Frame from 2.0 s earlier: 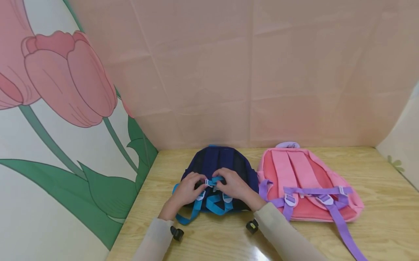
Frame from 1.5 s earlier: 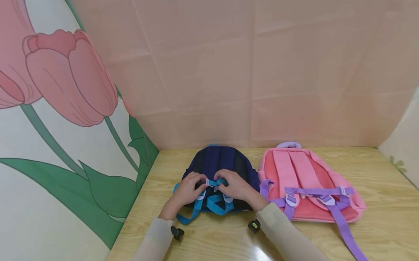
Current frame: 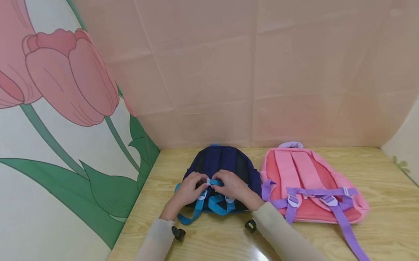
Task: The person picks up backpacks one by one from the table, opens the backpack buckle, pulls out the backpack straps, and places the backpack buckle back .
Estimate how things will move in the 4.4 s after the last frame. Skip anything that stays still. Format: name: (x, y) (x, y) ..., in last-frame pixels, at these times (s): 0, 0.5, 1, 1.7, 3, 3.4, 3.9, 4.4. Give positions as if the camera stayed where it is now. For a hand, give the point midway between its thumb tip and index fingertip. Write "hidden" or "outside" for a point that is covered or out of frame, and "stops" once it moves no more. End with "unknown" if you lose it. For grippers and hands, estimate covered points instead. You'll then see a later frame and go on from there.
right hand: (220, 184) (221, 184) (222, 184) (221, 183) (224, 184) (225, 184) (227, 185) (228, 185)

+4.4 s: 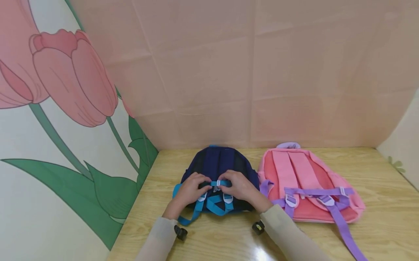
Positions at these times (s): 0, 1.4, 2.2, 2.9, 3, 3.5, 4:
right hand: (227, 185) (234, 185) (239, 185) (245, 186) stops

